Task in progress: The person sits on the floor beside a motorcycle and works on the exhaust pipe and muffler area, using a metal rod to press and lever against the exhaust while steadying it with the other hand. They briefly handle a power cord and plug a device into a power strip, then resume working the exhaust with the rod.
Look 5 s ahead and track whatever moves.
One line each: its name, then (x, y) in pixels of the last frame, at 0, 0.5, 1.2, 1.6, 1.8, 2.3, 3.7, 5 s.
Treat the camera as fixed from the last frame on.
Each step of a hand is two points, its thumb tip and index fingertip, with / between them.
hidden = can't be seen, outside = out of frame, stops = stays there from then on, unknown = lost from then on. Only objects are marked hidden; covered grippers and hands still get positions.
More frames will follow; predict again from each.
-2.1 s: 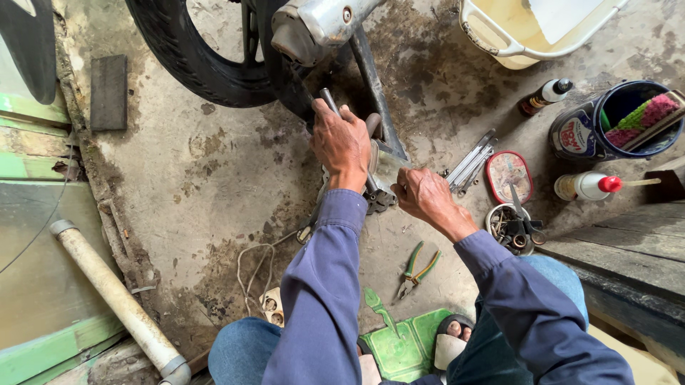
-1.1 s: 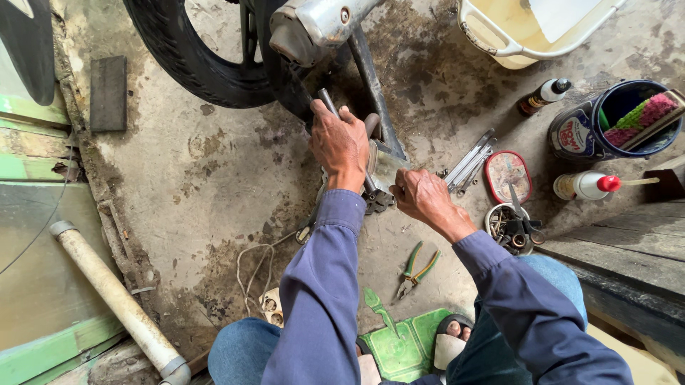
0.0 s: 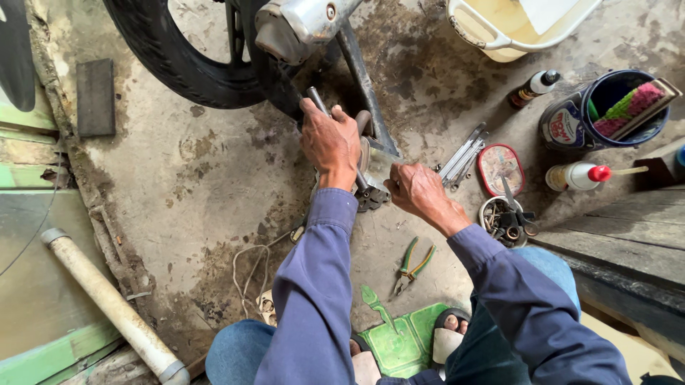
white squeeze bottle with red cap: (576, 176) (576, 176) (576, 176) (576, 176) (576, 176) (576, 176) (512, 132) (420, 150)
right hand: (389, 183)/(400, 182) (387, 182)/(398, 180) (388, 181)/(400, 180) (388, 182)/(400, 181) (388, 183)/(400, 182) (389, 179)/(400, 178) (491, 137)/(512, 112) (433, 171)/(421, 135)

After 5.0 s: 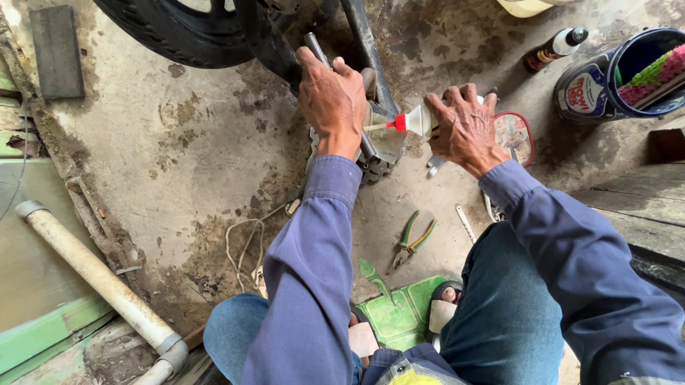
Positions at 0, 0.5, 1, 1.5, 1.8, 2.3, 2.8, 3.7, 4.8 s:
white squeeze bottle with red cap: (428, 119) (425, 123) (427, 121) (499, 103) (552, 104) (542, 91) stops
right hand: (439, 142)/(429, 101) (437, 143)/(424, 103) (439, 145)/(429, 104) (477, 120)/(499, 88) (528, 98)/(568, 78) (519, 84)/(558, 59) (502, 115)/(518, 108) (430, 166)/(428, 168) (431, 159)/(428, 160)

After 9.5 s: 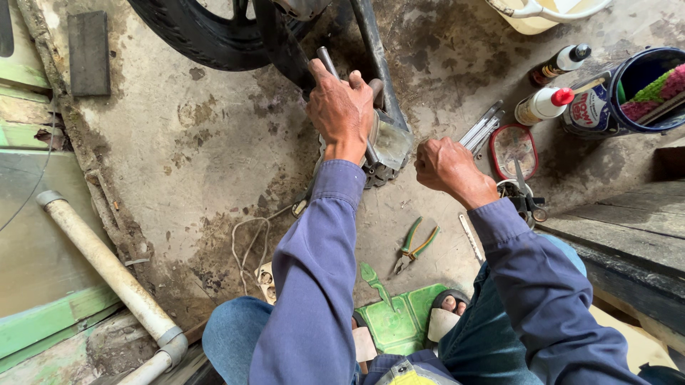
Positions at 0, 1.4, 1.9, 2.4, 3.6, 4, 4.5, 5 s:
metal rod: (348, 104) (347, 104) (351, 102) (351, 90) (357, 84) stops
left hand: (354, 69)/(329, 69) (354, 72)/(327, 67) (361, 59)/(335, 68) (247, 127)/(255, 118) (253, 130)/(265, 127) (252, 132)/(265, 128) (263, 129)/(275, 126) (267, 130)/(280, 127)
right hand: (425, 161)/(425, 163) (424, 161)/(427, 163) (399, 127)/(397, 129) (336, 80)/(352, 91) (343, 78)/(363, 92) (343, 77)/(363, 90) (341, 78)/(363, 94) (341, 78)/(362, 97)

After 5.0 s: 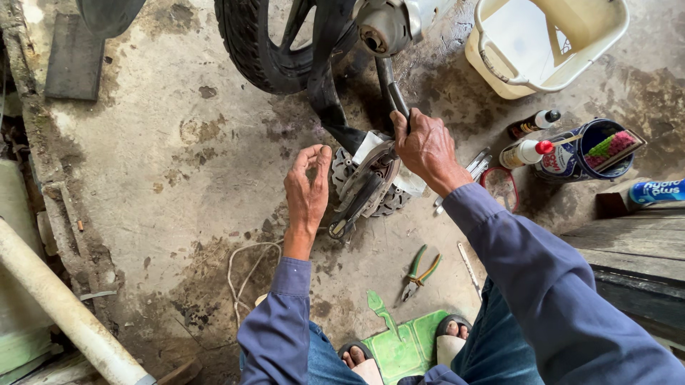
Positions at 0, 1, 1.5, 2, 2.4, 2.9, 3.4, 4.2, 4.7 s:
left hand: (326, 153)/(325, 152) (330, 153)/(328, 152) (336, 152)/(334, 152) (338, 153)/(335, 152) (341, 153)/(335, 152) (345, 152)/(337, 151) (392, 127)/(376, 117) (419, 109)/(402, 96) (421, 112)/(408, 95)
right hand: (395, 114)/(408, 133) (393, 113)/(407, 130) (394, 114)/(408, 130) (393, 114)/(407, 130) (393, 113)/(407, 129) (394, 114)/(404, 130) (392, 114)/(401, 124) (392, 119)/(398, 120) (393, 121)/(406, 120)

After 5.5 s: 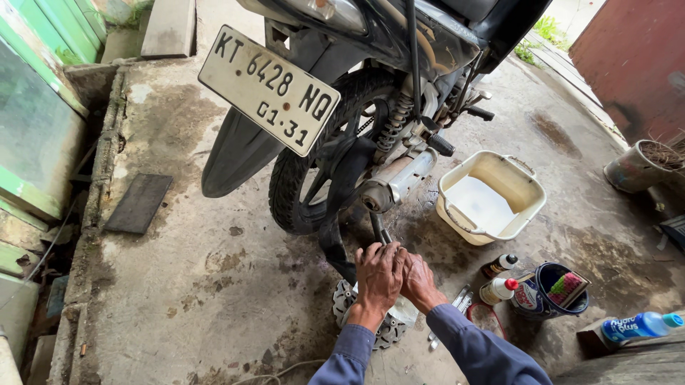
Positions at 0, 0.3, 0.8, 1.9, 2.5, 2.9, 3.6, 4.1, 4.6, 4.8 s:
left hand: (405, 251)/(399, 245) (407, 249)/(401, 246) (408, 250)/(402, 246) (400, 255)/(392, 250) (406, 257)/(378, 242) (407, 247)/(386, 249) (397, 251)/(380, 249) (399, 251)/(383, 251) stops
right hand: (388, 262)/(394, 261) (390, 261)/(398, 265) (390, 265)/(398, 263) (384, 262)/(393, 261) (427, 277)/(430, 267) (430, 280)/(432, 279) (430, 284)/(430, 281) (404, 311)/(409, 302) (414, 310)/(412, 306) (416, 311)/(414, 311)

